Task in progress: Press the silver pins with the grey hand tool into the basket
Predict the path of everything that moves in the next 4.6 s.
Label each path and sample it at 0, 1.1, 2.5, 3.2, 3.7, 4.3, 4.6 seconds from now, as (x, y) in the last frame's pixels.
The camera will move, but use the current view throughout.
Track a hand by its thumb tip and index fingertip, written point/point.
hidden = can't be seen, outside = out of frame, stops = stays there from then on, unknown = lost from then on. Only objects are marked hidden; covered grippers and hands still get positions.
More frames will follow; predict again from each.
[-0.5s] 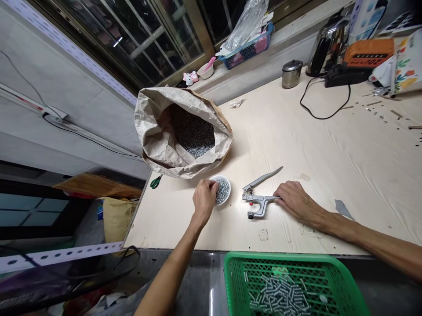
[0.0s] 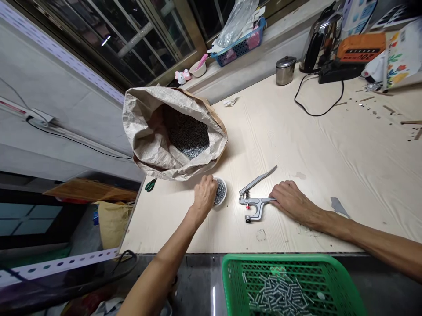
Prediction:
grey metal hand press pliers: (255, 200) (257, 199) (255, 205) (256, 205) (264, 205) (268, 207) (262, 209)
left hand: (211, 184)/(214, 188) (255, 230)/(262, 226) unknown
right hand: (271, 198)/(272, 201) (265, 176)/(261, 180) (273, 199)/(274, 206) (271, 209)/(251, 182) (268, 209)/(252, 186) (276, 203)/(279, 207) (274, 213)/(267, 203)

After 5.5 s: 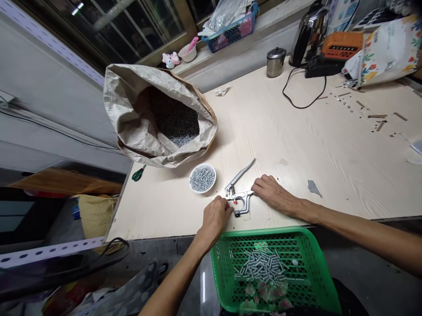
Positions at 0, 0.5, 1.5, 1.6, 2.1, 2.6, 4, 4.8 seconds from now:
grey metal hand press pliers: (241, 192) (242, 190) (241, 189) (241, 190) (241, 192) (241, 192) (247, 192) (252, 191)
left hand: (229, 207)/(228, 213) (199, 180)/(202, 181) (234, 198)/(234, 203) (235, 197)/(234, 203) (237, 203)/(234, 209) (238, 205)/(236, 209) (250, 203)/(244, 181) (254, 192)/(253, 193)
right hand: (255, 191)/(255, 194) (257, 188)/(256, 193) (257, 188)/(257, 193) (256, 188)/(258, 193) (257, 191)/(256, 195) (256, 191)/(257, 196) (259, 196)/(254, 184) (257, 187)/(260, 188)

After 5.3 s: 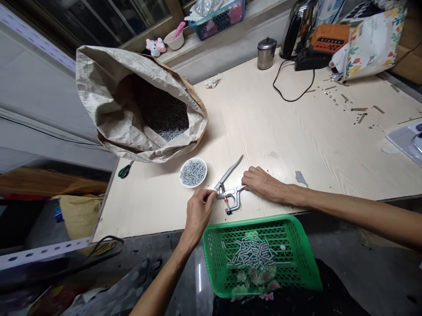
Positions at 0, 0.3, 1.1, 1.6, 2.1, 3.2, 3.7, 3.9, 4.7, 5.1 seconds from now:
grey metal hand press pliers: (231, 190) (229, 186) (234, 179) (235, 179) (236, 179) (234, 179) (234, 179) (235, 179) (236, 179) (243, 180)
left hand: (214, 191)/(216, 194) (211, 198)/(212, 205) (194, 174)/(196, 176) (199, 164)/(198, 165) (198, 160)/(200, 160) (230, 188)/(228, 193) (230, 190)/(228, 194) (230, 191)/(229, 195) (237, 186)/(231, 175) (244, 185)/(243, 169)
right hand: (244, 188)/(245, 187) (243, 182)/(245, 185) (246, 177)/(246, 179) (239, 197)/(240, 197) (238, 206)/(242, 209) (252, 176)/(249, 184) (250, 177)/(248, 184) (246, 181)/(244, 177) (245, 183)/(241, 170) (253, 183)/(248, 171)

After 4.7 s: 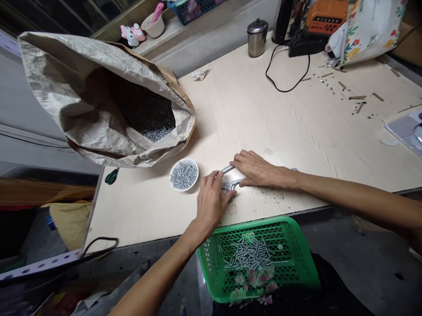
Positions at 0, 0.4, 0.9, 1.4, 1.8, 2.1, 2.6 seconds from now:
grey metal hand press pliers: (230, 181) (237, 182) (236, 186) (222, 190) (222, 189) (223, 182) (224, 178)
left hand: (231, 188)/(225, 176) (239, 186)/(237, 170) (238, 182)/(233, 175) (205, 204)/(206, 209) (212, 205)/(215, 205) (210, 200)/(213, 196) (212, 192)/(215, 187)
right hand: (239, 184)/(235, 170) (247, 184)/(242, 172) (244, 181)/(238, 175) (235, 186)/(239, 188) (236, 184)/(239, 187) (238, 179)/(240, 182) (239, 175)/(241, 178)

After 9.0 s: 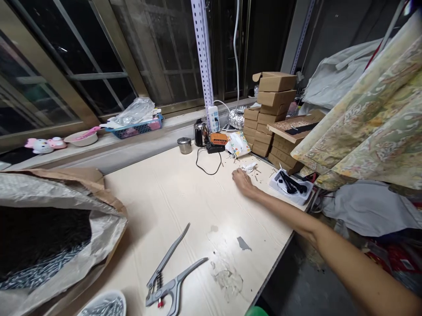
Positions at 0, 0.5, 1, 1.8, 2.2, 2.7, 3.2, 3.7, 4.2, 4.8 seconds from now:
grey metal hand press pliers: (170, 281) (170, 281) (170, 281) (172, 293) (174, 293) (174, 295) (174, 296) (175, 295) (186, 287) (193, 286)
right hand: (236, 176)/(233, 175) (234, 171)/(236, 165) unknown

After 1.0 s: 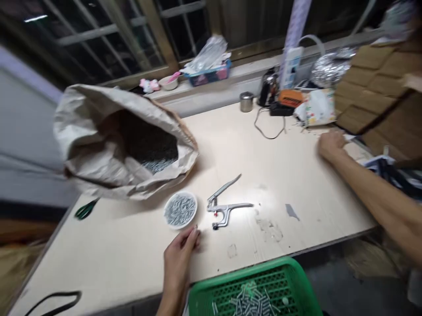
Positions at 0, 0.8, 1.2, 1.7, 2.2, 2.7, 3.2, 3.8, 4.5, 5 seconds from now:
grey metal hand press pliers: (224, 205) (222, 209) (223, 210) (224, 211) (224, 211) (224, 211) (233, 211) (238, 213) (225, 223) (234, 193)
left hand: (198, 229)/(195, 229) (215, 218)/(214, 222) (217, 220)/(215, 226) (216, 223)/(213, 231) (215, 224)/(214, 231) (215, 224)/(214, 231) (235, 218)/(233, 194) (241, 214)/(238, 216) (205, 240)/(208, 247) (229, 235)/(232, 235)

